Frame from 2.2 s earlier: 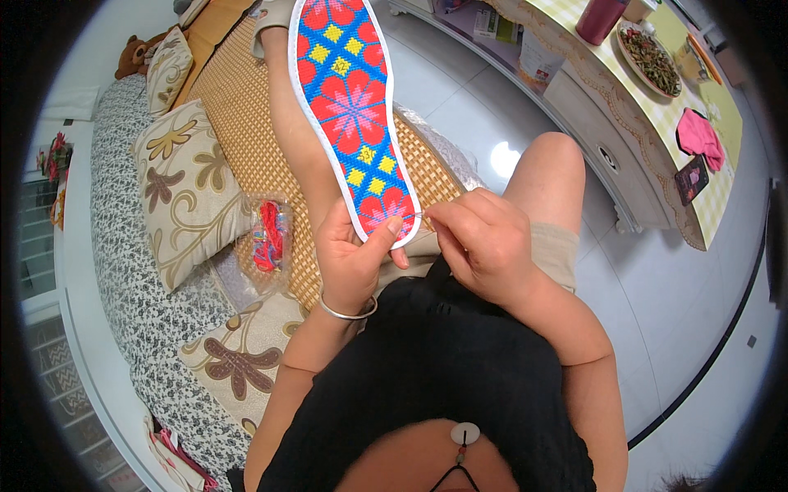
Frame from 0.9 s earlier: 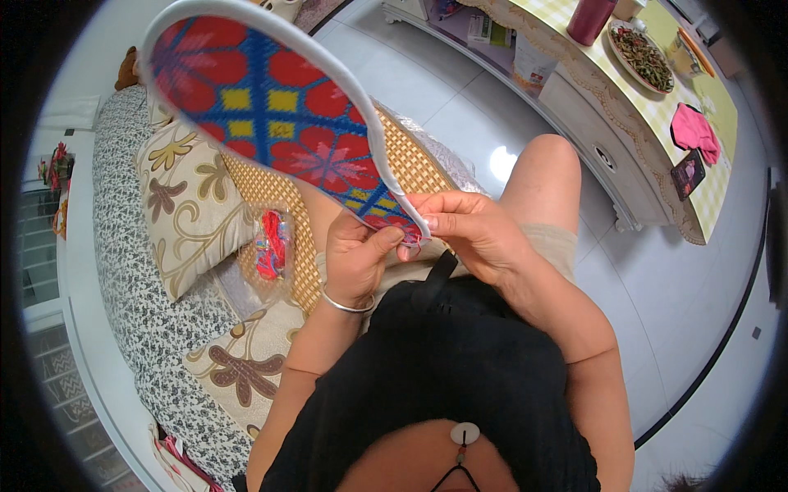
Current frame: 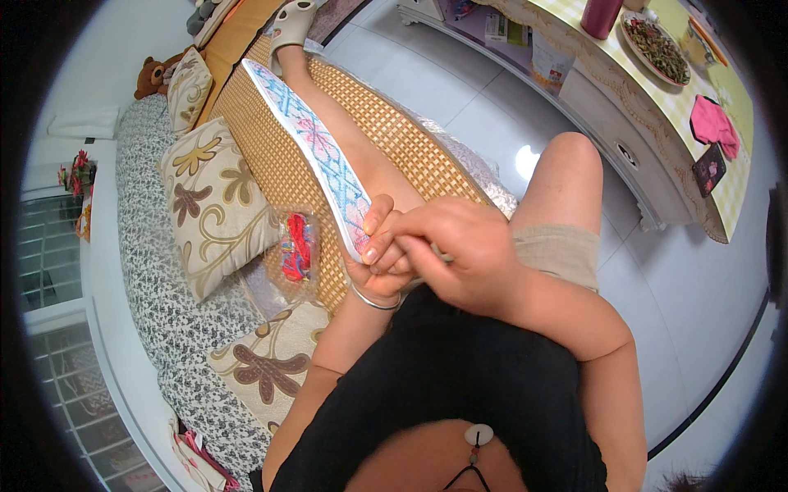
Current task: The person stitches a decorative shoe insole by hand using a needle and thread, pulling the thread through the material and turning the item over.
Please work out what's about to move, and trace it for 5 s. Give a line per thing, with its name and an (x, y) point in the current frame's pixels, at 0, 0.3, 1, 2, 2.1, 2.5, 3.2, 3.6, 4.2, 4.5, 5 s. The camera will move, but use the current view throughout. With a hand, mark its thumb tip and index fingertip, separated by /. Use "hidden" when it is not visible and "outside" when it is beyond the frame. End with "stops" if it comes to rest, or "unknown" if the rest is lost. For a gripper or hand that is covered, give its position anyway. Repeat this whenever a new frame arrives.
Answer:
colorful embroidered insole: (315, 145) (316, 147) (319, 147) (363, 121) (371, 116) (338, 130) (357, 129) (370, 129) (367, 131) (327, 144) (337, 146)
sewing needle with red thread: hidden hidden hidden (415, 226) (427, 222) (704, 173) (420, 227) (420, 229) (427, 224) (438, 202) (445, 170)
left hand: (353, 232)/(366, 227) (368, 246)/(373, 229) (367, 242)/(372, 229) (409, 223)/(401, 203) (406, 221)/(398, 203) (375, 215)/(368, 203) (399, 227)/(390, 211) (406, 231)/(398, 218) (408, 232)/(400, 222) (397, 233)/(388, 211) (405, 237)/(399, 207)
right hand: (413, 235)/(408, 228) (396, 246)/(389, 242) (391, 253)/(392, 237) (439, 223)/(434, 206) (453, 219)/(452, 205) (747, 162)/(746, 156) (447, 234)/(439, 224) (445, 239)/(446, 235) (441, 235)/(451, 236) (445, 211)/(445, 204) (483, 162)/(474, 161)

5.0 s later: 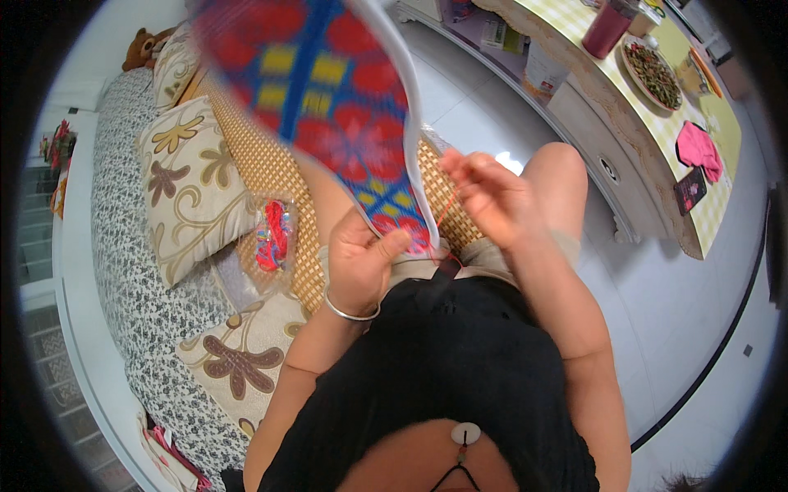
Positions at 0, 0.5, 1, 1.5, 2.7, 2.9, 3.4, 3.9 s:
colorful embroidered insole: (339, 129) (337, 113) (365, 114) (384, 109) (319, 121) (320, 118) (327, 115) (328, 115)
sewing needle with red thread: (441, 166) (436, 193) (429, 224) (429, 218) hidden hidden hidden hidden
left hand: (400, 229)/(396, 198) (381, 213)/(375, 197) (398, 221)/(394, 202) (381, 208)/(392, 213) (355, 229)/(362, 222) (355, 228)/(362, 221) (364, 225)/(372, 222) (369, 218)/(377, 219)
right hand: (480, 162)/(471, 160) (640, 178)/(641, 176) (436, 220)/(432, 214) (439, 224)/(436, 221) (382, 238)/(376, 237) (382, 238)/(378, 235) (386, 236)/(381, 231) (389, 236)/(386, 233)

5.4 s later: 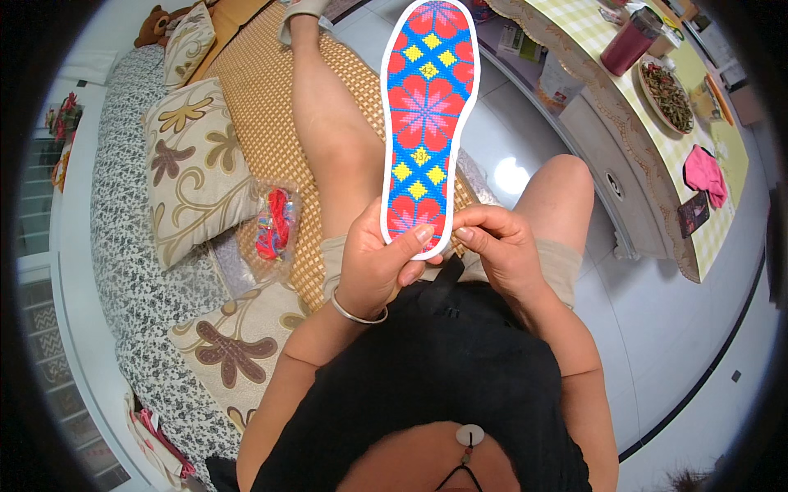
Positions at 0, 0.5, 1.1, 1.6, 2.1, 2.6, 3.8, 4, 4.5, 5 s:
colorful embroidered insole: (425, 116) (431, 112) (426, 111) (423, 113) (428, 114) (420, 112) (377, 102) (380, 103) (384, 106) (396, 104)
sewing needle with red thread: (453, 236) (458, 239) (456, 241) (454, 242) (452, 245) hidden (476, 217) (438, 224) (432, 223) hidden
left hand: (426, 225)/(427, 205) (429, 226)/(430, 207) (428, 228)/(426, 209) (428, 229)/(426, 209) (429, 231)/(422, 211) (435, 236)/(429, 210) (410, 222)/(397, 201) (414, 223)/(401, 205) (418, 224)/(407, 210) (415, 230)/(407, 216)
right hand: (459, 232)/(447, 226) (461, 232)/(451, 229) (461, 235)/(448, 228) (460, 238)/(449, 230) (457, 238)/(447, 238) (453, 230)/(444, 229) (501, 224)/(505, 211) (458, 238)/(458, 224) (454, 237)/(454, 226) (441, 250)/(450, 242)

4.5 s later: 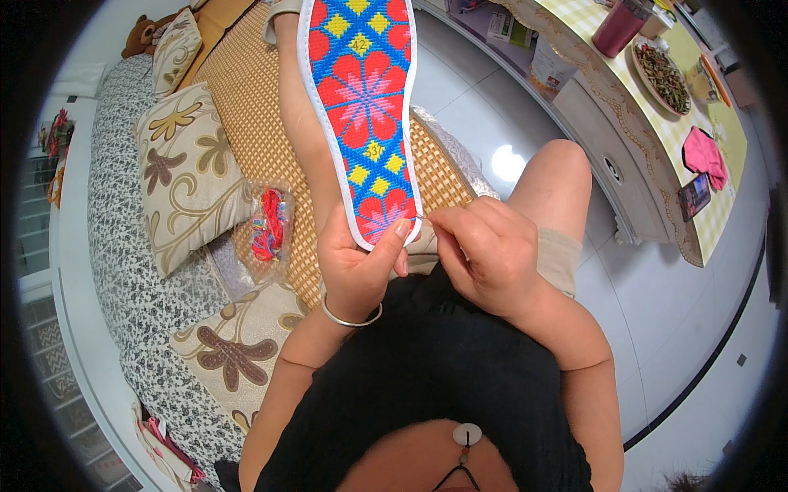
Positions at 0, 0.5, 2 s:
colorful embroidered insole: (363, 100) (376, 97) (295, 159)
left hand: (405, 220)/(393, 205) (404, 226)/(395, 211) (298, 214)/(291, 209)
right hand: (444, 230)/(442, 219) (431, 244)/(439, 236) (679, 218)/(676, 205)

